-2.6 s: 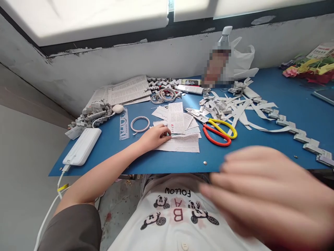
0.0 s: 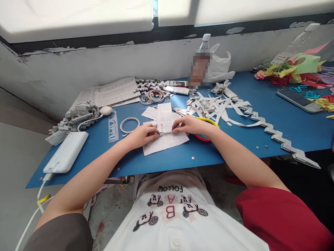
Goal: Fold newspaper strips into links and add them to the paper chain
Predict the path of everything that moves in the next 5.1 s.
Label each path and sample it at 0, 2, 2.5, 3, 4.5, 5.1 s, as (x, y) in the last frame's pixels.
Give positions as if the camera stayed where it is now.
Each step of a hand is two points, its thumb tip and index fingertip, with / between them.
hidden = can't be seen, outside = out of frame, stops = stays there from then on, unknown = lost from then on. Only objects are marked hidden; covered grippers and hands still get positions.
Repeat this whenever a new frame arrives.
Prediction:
left hand: (159, 136)/(160, 136) (150, 141)/(155, 140) (153, 136)/(153, 136) (149, 139)/(149, 140) (152, 133)/(152, 132) (159, 131)/(161, 130)

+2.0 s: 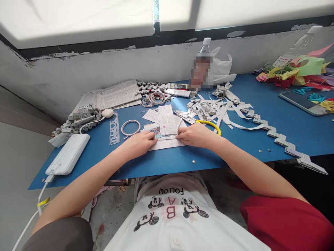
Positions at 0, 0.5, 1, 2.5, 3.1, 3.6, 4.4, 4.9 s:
left hand: (150, 144)/(156, 143) (154, 138)/(154, 138) (150, 141)/(150, 142) (153, 135)/(153, 134) (160, 133)/(162, 132) (160, 133)/(161, 136) (159, 137)/(158, 137) (153, 137)/(157, 138)

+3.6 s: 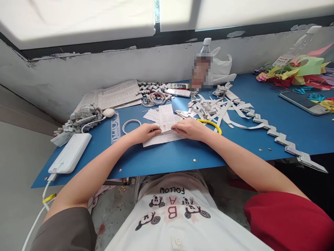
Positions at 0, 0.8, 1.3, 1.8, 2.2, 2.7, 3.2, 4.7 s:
left hand: (161, 133)/(162, 135) (160, 136)/(159, 137) (154, 137)/(158, 137) (157, 136)/(158, 138) (155, 138)/(159, 139) (158, 141)/(159, 140) (160, 140)/(159, 141) (142, 150)/(153, 145)
right hand: (175, 130)/(171, 130) (174, 135)/(173, 133) (179, 134)/(178, 136) (181, 136)/(180, 139) (179, 136)/(177, 137) (176, 138)/(176, 138) (178, 138)/(175, 138) (181, 144)/(180, 146)

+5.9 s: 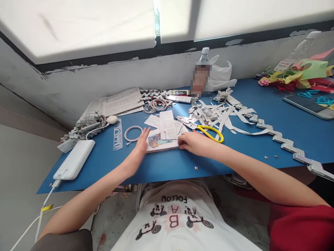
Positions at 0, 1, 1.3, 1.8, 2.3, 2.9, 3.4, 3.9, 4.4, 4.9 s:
newspaper piece for folding: (163, 146) (161, 130) (167, 129) (168, 132) (167, 131) (167, 135) (167, 136) (169, 124) (162, 135) (168, 140)
left hand: (151, 142)/(152, 129) (154, 116)/(151, 103) (166, 132)/(166, 124) (166, 135)/(167, 133) (166, 134)/(165, 139) (166, 138)/(165, 142) (165, 139)/(165, 143) (162, 130)/(163, 131) (162, 138)/(163, 138) (171, 142)/(164, 149)
right hand: (181, 146)/(181, 148) (175, 131)/(173, 129) (174, 132)/(172, 132) (171, 130)/(169, 132) (169, 131)/(170, 131) (168, 139)/(169, 140) (168, 139)/(167, 141) (184, 116)/(178, 118) (165, 134)/(162, 132) (174, 145)/(167, 140)

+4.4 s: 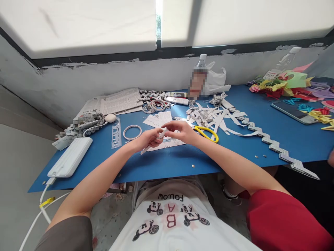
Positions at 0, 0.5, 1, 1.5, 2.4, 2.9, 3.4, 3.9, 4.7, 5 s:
newspaper piece for folding: (162, 133) (168, 138) (164, 146) (165, 145) (166, 142) (162, 113) (168, 123) (168, 132) (167, 136) (169, 140)
left hand: (162, 136)/(162, 136) (170, 140)/(164, 147) (170, 143)/(167, 156) (171, 144)/(165, 153) (168, 144)/(161, 152) (154, 117)/(157, 113) (166, 128)/(157, 137) (167, 133)/(164, 141) (170, 137)/(167, 143) (169, 141)/(163, 148)
right hand: (165, 133)/(162, 131) (173, 143)/(166, 138) (168, 148)/(169, 151) (167, 148)/(168, 147) (165, 146)/(170, 145) (170, 123)/(172, 125) (171, 123)/(167, 122) (174, 123)/(170, 131) (166, 139)/(169, 141) (172, 147)/(171, 148)

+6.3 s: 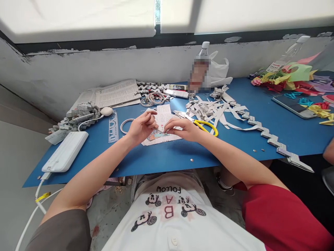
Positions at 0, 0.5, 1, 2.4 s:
newspaper piece for folding: (161, 131) (159, 121) (165, 126) (167, 128)
left hand: (153, 114)/(157, 114) (148, 117)/(159, 109) (164, 122)/(164, 125) (168, 128)/(164, 126)
right hand: (167, 132)/(165, 134) (166, 134)/(164, 133) (169, 130)/(168, 125) (167, 128)/(170, 126)

